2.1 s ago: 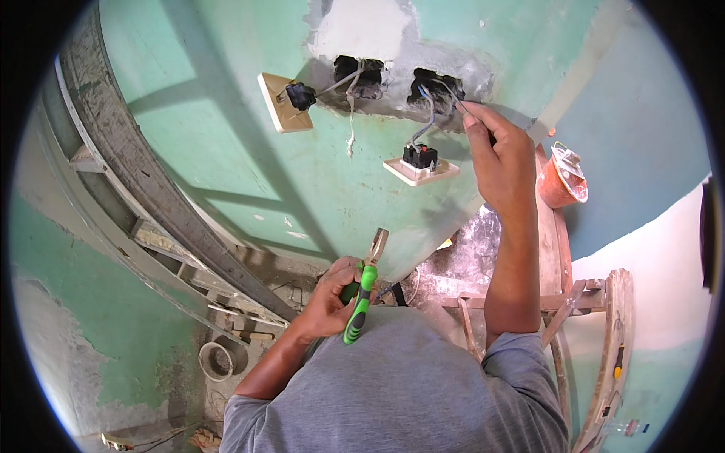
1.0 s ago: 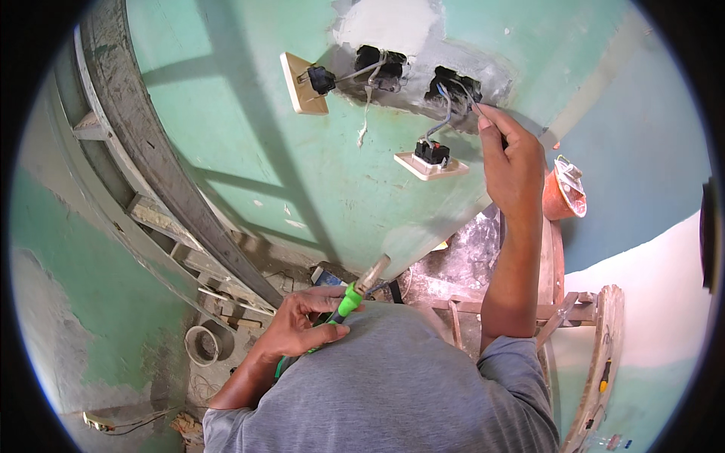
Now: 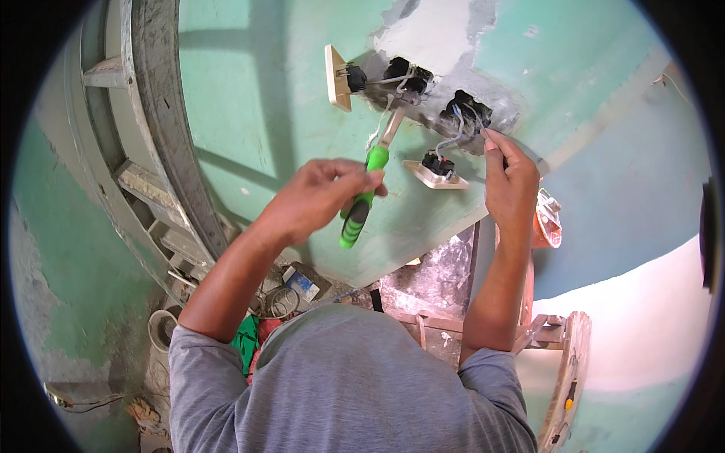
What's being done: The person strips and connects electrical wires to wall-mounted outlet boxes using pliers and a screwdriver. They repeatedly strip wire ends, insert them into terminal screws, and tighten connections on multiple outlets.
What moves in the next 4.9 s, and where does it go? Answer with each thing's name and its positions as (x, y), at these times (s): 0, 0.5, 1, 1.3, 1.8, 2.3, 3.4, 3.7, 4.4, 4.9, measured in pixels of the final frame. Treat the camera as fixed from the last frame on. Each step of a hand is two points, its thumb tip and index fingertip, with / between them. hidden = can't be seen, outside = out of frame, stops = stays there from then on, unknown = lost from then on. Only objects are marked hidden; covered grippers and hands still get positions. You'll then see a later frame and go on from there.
green-handled pliers: (373, 172) (392, 131) (397, 126) (400, 125) (399, 125) (407, 127) (396, 129) (394, 127) (396, 130) (399, 132)
long gray electrical wire: (483, 130) (482, 130) (482, 131) (482, 132) (480, 130) (476, 130) (467, 139) (469, 126) (468, 116) (463, 114)
left hand: (377, 178)/(376, 184) (401, 128)/(397, 147) (407, 123)/(401, 142) (408, 126)/(394, 144) (411, 114)/(397, 124) (438, 136)/(425, 122) (415, 133)/(412, 118) (410, 131)/(409, 118) (413, 136)/(412, 120) (418, 141)/(415, 124)
right hand: (491, 142)/(491, 132) (490, 141)/(488, 134) (488, 142)/(484, 134) (488, 142)/(485, 133) (485, 141)/(483, 131) (478, 144)/(476, 130) (469, 141)/(466, 125) (470, 130)/(463, 116) (469, 118)/(463, 108) (466, 119)/(459, 111)

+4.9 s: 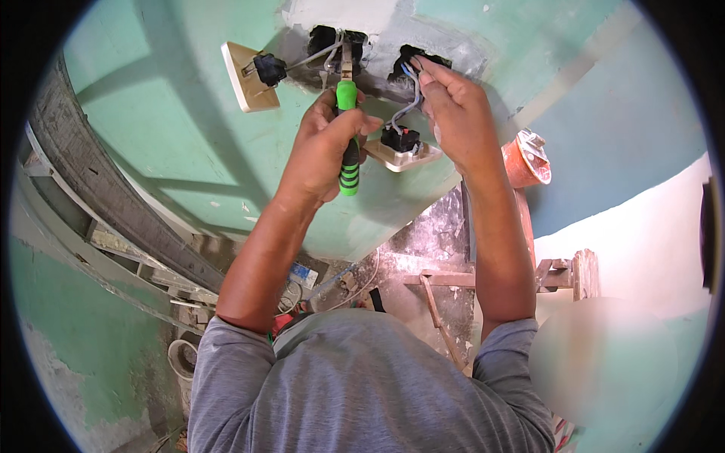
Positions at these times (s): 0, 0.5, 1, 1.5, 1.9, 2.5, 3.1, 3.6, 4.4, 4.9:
green-handled pliers: (347, 111) (346, 111) (337, 108) (353, 108) (352, 109) (353, 110) (335, 123) (326, 136) (301, 177) (284, 199)
long gray electrical wire: (419, 70) (422, 63) (408, 65) (424, 67) (423, 65) (420, 66) (334, 46) (328, 50) (306, 65) (294, 78)
left hand: (370, 117)/(365, 96) (367, 113)/(366, 93) (356, 112)/(356, 92) (375, 117)/(370, 93) (374, 118)/(370, 94) (375, 118)/(371, 93) (358, 130)/(356, 104) (345, 148)/(343, 118) (325, 195)/(322, 157) (305, 220)/(305, 178)
right hand: (424, 76)/(415, 67) (422, 75)/(414, 56) (415, 80)/(407, 62) (430, 82)/(420, 67) (432, 79)/(421, 65) (438, 82)/(428, 68) (430, 73)/(418, 62) (436, 82)/(427, 71) (442, 81)/(435, 68) (434, 80)/(423, 81)

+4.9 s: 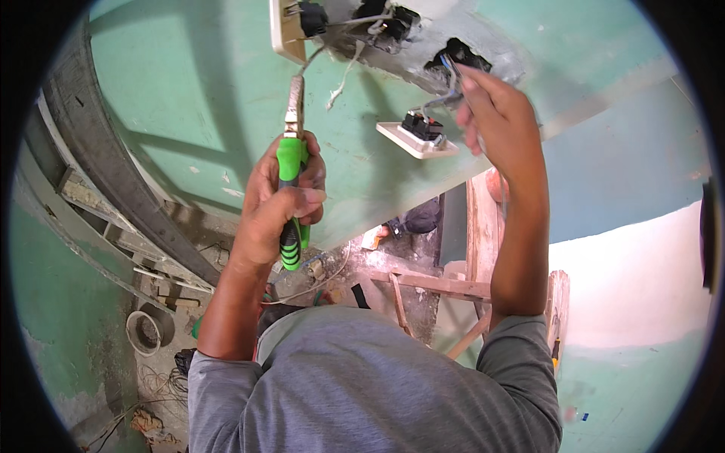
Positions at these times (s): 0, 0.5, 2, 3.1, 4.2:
green-handled pliers: (291, 168) (277, 184) (212, 228) (231, 260) (204, 230)
long gray electrical wire: (331, 41) (335, 38) (320, 51) (331, 75) (324, 56)
left hand: (313, 195)/(317, 149) (297, 217)/(302, 166) (234, 258)/(234, 202) (251, 291)/(254, 233) (218, 254)/(225, 202)
right hand: (467, 82)/(453, 80) (475, 86)/(464, 81) (469, 69)/(463, 74) (473, 82)/(463, 70) (465, 69)/(454, 56)

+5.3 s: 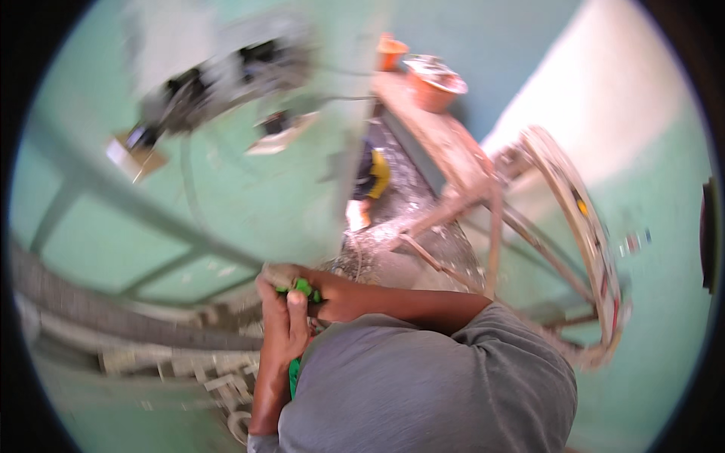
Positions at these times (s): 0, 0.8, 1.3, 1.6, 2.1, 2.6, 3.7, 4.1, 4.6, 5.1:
green-handled pliers: (302, 292) (572, 208) (578, 217) stops
long gray electrical wire: (187, 142) (187, 142) (187, 142) (187, 142) (185, 132) (183, 130) (185, 135) (196, 118) stops
left hand: (296, 290)/(290, 271) (271, 263)/(256, 242) (200, 202)/(178, 192) (192, 160)/(183, 154) (193, 162)/(206, 152) (186, 148)/(204, 132) (190, 155)/(203, 135) (203, 122)/(225, 107) (194, 130)/(214, 115) (195, 133)/(212, 118)
right hand: (295, 320)/(270, 276) (564, 209)/(577, 209) (526, 171)/(528, 161) (329, 91)/(326, 73) (297, 66)/(282, 56) (280, 61)/(269, 54) (270, 64)/(264, 60) (266, 62)/(263, 53) (293, 70)/(277, 60) (301, 88)/(288, 85)

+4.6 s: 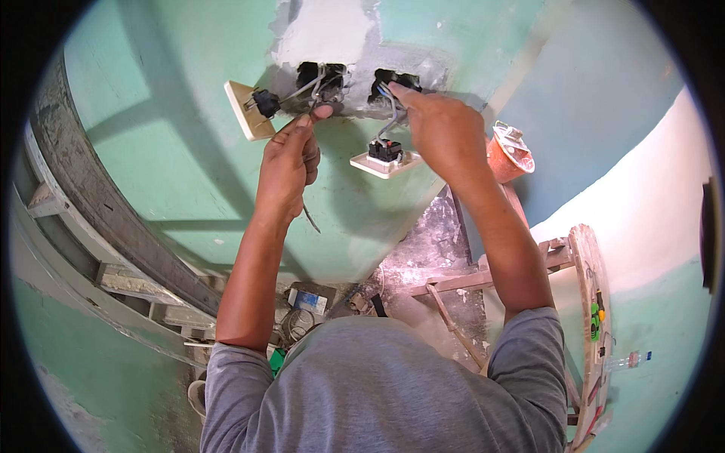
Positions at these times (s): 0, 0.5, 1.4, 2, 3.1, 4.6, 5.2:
long gray electrical wire: (313, 109) (314, 107) (314, 94) (313, 99) (327, 90) (322, 93) (318, 100)
left hand: (307, 118)/(328, 113) (306, 121)/(324, 115) (304, 110)/(309, 100) (314, 115)/(311, 98) (337, 89)/(351, 79) (321, 97)/(336, 85) (313, 101)/(339, 85)
right hand: (413, 107)/(401, 90) (414, 126)/(401, 117) (404, 88)/(382, 89) (403, 90)/(383, 85) (410, 92)/(398, 83) (416, 108)/(404, 85) (412, 88)/(412, 87)

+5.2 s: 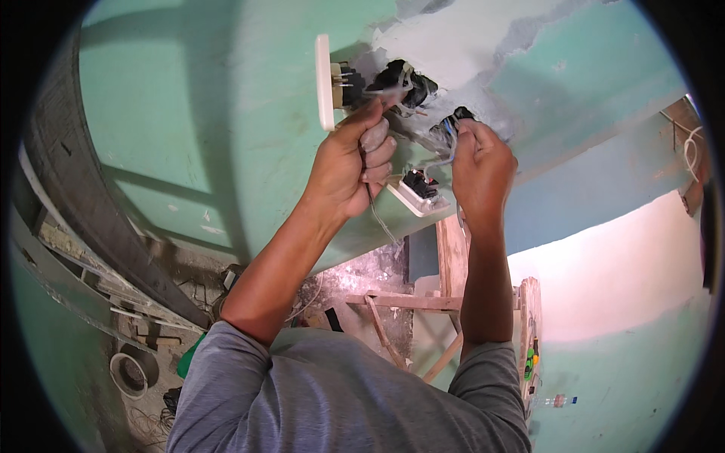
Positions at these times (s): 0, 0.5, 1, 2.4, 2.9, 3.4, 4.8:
long gray electrical wire: (385, 103) (372, 107) (365, 111) (354, 111) (347, 107) (361, 116) (339, 111)
white outlet plate with black and red terminal block: (418, 193) (418, 193) (418, 193) (418, 193) (418, 193) (418, 193) (389, 172)
left hand: (376, 101)/(401, 94) (358, 108)/(382, 91) (351, 111)/(375, 93) (341, 128)/(350, 110) (351, 162)/(323, 128) (424, 217)/(376, 186) (401, 190)/(371, 143)
right hand: (467, 130)/(462, 126) (451, 113)/(446, 112) (453, 121)/(447, 111) (449, 180)/(425, 162) (449, 196)/(427, 177) (456, 193)/(430, 172) (433, 183)/(434, 165)

